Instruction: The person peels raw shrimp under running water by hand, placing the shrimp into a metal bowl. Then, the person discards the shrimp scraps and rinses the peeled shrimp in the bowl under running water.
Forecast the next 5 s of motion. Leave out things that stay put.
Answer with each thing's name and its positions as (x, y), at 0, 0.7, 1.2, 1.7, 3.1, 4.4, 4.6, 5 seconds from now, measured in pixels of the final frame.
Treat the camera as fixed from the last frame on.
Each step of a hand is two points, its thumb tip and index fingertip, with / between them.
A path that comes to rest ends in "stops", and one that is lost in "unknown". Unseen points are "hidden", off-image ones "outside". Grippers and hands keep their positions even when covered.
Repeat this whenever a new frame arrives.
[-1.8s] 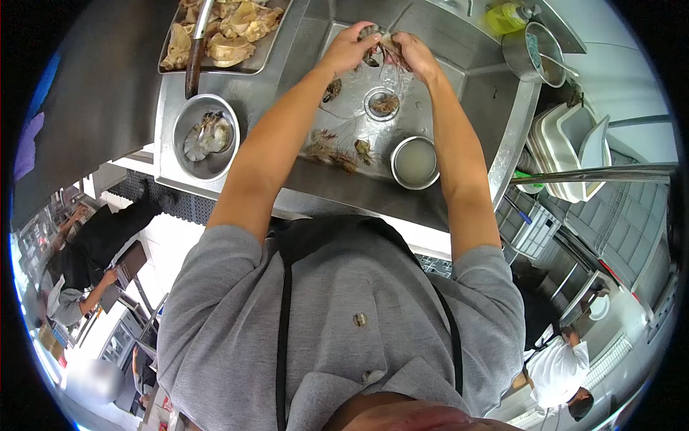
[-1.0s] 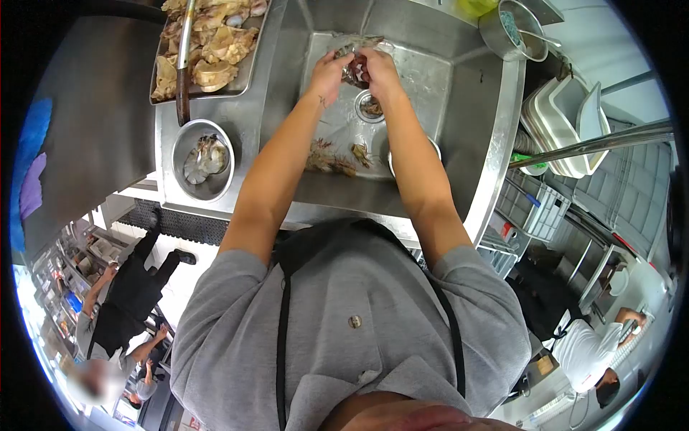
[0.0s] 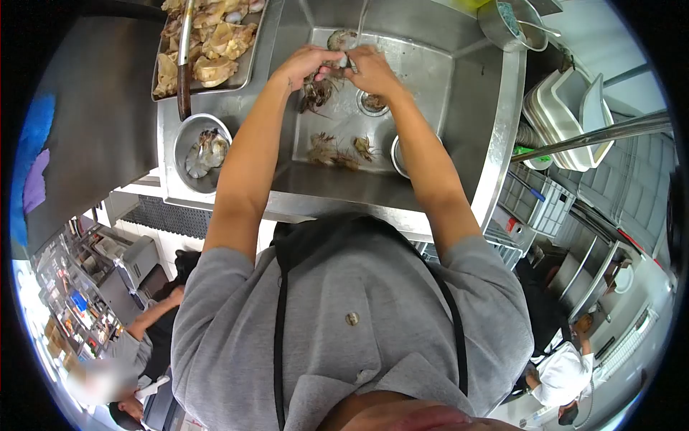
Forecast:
grey raw shrimp: (338, 65) (332, 62) (336, 60) (307, 51) (339, 37) (330, 37) (340, 34) (339, 36)
left hand: (346, 53)/(341, 63) (336, 56)/(327, 66) (344, 57)/(335, 66) (324, 49)/(319, 54) (343, 45)/(338, 39) (338, 37)/(337, 29) (348, 36)/(350, 30) (353, 30)/(356, 29)
right hand: (348, 67)/(350, 50) (342, 63)/(350, 58) (348, 64)/(348, 57) (373, 78)/(378, 79) (350, 39)/(349, 38) (364, 69)/(363, 63) (358, 34)/(356, 26) (348, 40)/(355, 31)

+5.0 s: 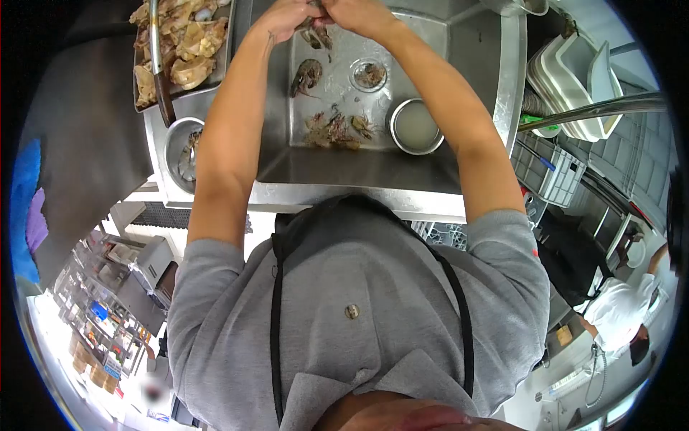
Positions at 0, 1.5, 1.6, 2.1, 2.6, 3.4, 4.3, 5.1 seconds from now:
left hand: (329, 7)/(332, 5) (320, 14)/(327, 9) (323, 13)/(327, 10) (312, 10)/(317, 9) (315, 7)/(320, 8) (311, 8)/(314, 6) (320, 6)/(325, 8) outside
right hand: (326, 18)/(332, 7) (342, 8)/(340, 7) (328, 17)/(329, 11) (334, 8)/(335, 5) (324, 12)/(332, 9) (333, 9)/(337, 6) (334, 12)/(333, 3) (390, 7)/(387, 7)

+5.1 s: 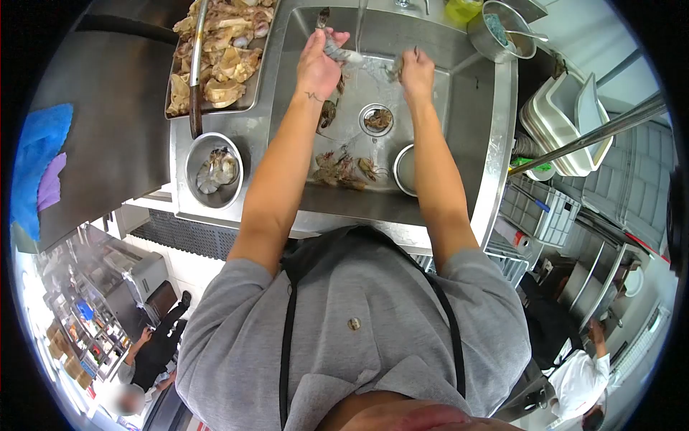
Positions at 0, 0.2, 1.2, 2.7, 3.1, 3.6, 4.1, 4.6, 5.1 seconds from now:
grey raw shrimp: (334, 47) (335, 45) (356, 40) (355, 60) (299, 74) (214, 165) hidden hidden hidden
brownish raw shrimp: (378, 120) (378, 120) (378, 120) (378, 120) (378, 120) (369, 120) (349, 76) (332, 93) (322, 105)
left hand: (320, 32)/(331, 32) (319, 28)/(333, 28) (353, 44)/(350, 39) (366, 32)/(368, 36) (297, 56)/(295, 51) (190, 145)/(185, 140) (356, 70)/(356, 71) (345, 81)/(343, 82) (332, 85)/(330, 86)
right hand: (400, 56)/(397, 57) (381, 101)/(381, 107) (368, 39)/(367, 33) (398, 28)/(404, 36) (384, 90)/(387, 91) (372, 115)/(382, 111) (357, 76)/(352, 77) (347, 89)/(348, 80) (341, 86)/(338, 89)

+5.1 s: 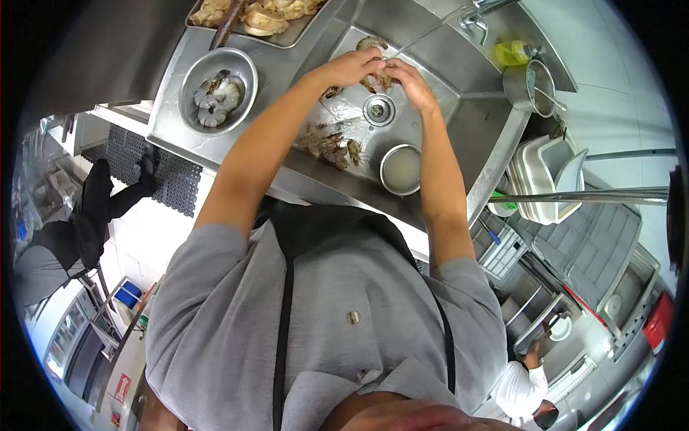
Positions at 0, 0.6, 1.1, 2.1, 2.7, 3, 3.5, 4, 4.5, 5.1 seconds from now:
brownish raw shrimp: (378, 78) (386, 76) (377, 54) (422, 36) (430, 41) (421, 41) (432, 39) (433, 53) (437, 56) (443, 57)
left hand: (382, 63)/(376, 63) (387, 54)/(382, 56) (369, 41)/(359, 44) (401, 25)/(397, 30) (409, 29)/(410, 33) (401, 35)/(400, 36) (400, 38)/(400, 39) (402, 47)/(404, 47) (400, 45)/(402, 47) (403, 40)/(409, 32)
right hand: (390, 68)/(383, 69) (384, 63)/(381, 66) (378, 84)/(380, 84) (399, 78)/(397, 72) (411, 51)/(415, 41) (407, 43)/(406, 39) (409, 41)/(409, 37) (411, 52)/(413, 49) (405, 53)/(408, 48) (406, 49)/(412, 39)

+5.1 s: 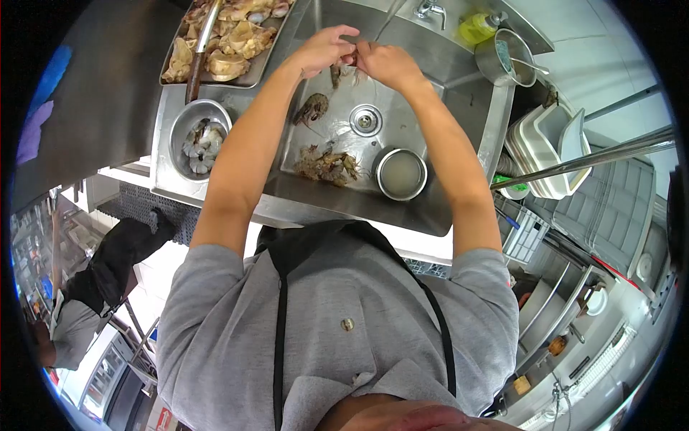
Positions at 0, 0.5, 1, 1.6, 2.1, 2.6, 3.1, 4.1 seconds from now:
brownish raw shrimp: (352, 65) (359, 61) (357, 61) (354, 56) (351, 34) (359, 37) (355, 36) (378, 28)
left hand: (354, 49)/(360, 39) (354, 47)/(357, 43) (358, 44)/(357, 45) (353, 36)/(358, 34) (356, 33)/(359, 39) (361, 34)/(361, 37) (348, 22)/(352, 21) (377, 30)/(377, 27)
right hand: (359, 58)/(364, 46) (374, 49)/(374, 53) (368, 54)/(372, 50) (372, 43)/(361, 48) (365, 48)/(370, 46) (367, 47)/(363, 47) (382, 32)/(377, 33) (407, 40)/(410, 32)

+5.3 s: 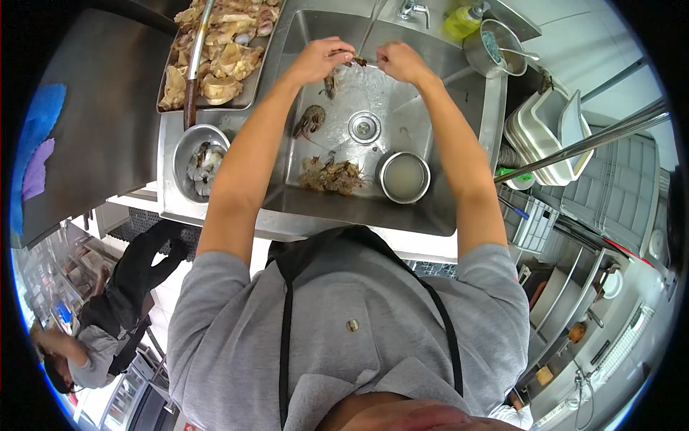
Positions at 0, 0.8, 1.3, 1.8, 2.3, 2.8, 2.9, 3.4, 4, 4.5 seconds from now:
brownish raw shrimp: (351, 58) (358, 41) (353, 44) (356, 30) (203, 121) hidden hidden hidden hidden hidden
dark raw shrimp: (310, 120) (310, 120) (310, 120) (310, 120) (310, 120) (313, 123) (328, 100) (332, 88) (322, 152) (316, 144)
left hand: (351, 56)/(353, 52) (352, 36)/(359, 31) (352, 38)/(357, 33) (360, 36)/(358, 33) (212, 128)/(205, 122) (191, 180)/(171, 166) (205, 183)/(187, 166) (320, 95)/(313, 92) (328, 155)/(325, 154) (314, 142)/(310, 134)
right hand: (382, 66)/(383, 58) (363, 24)/(363, 21) (354, 41)/(352, 38) (359, 29)/(355, 25) (334, 77)/(339, 82) (312, 116)/(312, 105) (327, 91)/(328, 84) (331, 78)/(341, 63) (323, 151)/(316, 141) (315, 137)/(317, 135)

